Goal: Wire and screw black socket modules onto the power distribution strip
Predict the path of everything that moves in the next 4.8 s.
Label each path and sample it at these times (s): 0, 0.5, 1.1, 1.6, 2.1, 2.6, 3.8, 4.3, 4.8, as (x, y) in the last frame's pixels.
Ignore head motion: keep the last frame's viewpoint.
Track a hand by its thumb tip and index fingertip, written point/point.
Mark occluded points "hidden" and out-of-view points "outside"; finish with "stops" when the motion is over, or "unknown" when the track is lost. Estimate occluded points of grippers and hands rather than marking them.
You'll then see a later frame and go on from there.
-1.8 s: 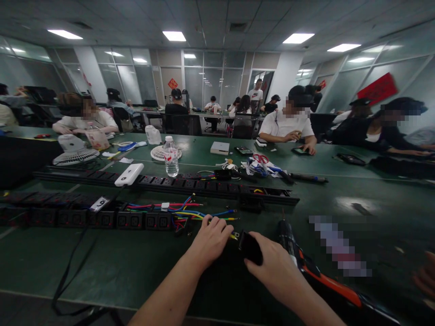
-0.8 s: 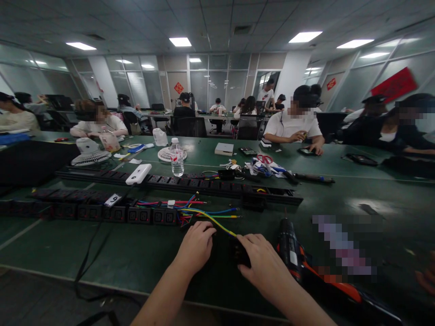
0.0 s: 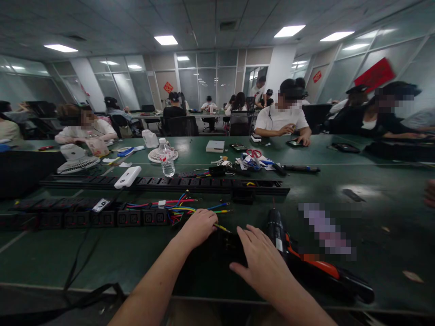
black socket module: (232, 245) (249, 229) (239, 227) (236, 228) (237, 230) (232, 233) (238, 233) stops
yellow-green ground wire: (192, 211) (218, 217) (218, 220) (214, 220) (215, 222) (187, 209) (200, 214) stops
left hand: (216, 228)/(217, 224) (213, 215)/(219, 215) (220, 223)/(221, 219) (220, 226)/(218, 221) (217, 228)/(217, 225) (214, 224)/(215, 226) (157, 246)/(206, 254) (163, 256)/(183, 271) (199, 231)/(200, 224)
right hand: (239, 264)/(239, 231) (255, 240)/(251, 219) (246, 236)/(244, 217) (241, 237)/(240, 218) (241, 239)/(243, 220) (235, 242)/(236, 222) unknown

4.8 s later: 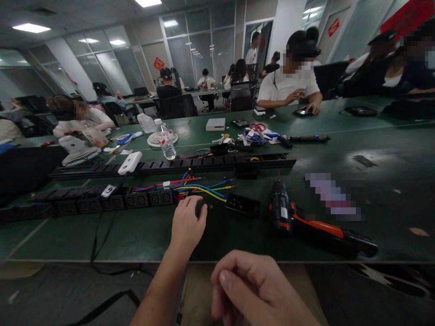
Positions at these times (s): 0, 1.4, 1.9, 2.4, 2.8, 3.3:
black and orange cordless drill: (297, 220) (297, 220) (290, 215) (356, 258) (319, 250) (311, 241)
left hand: (205, 207)/(206, 201) (202, 205)/(201, 199) (201, 201)/(199, 198) (198, 201)/(200, 201) (204, 205)/(204, 205) (206, 205)/(206, 205)

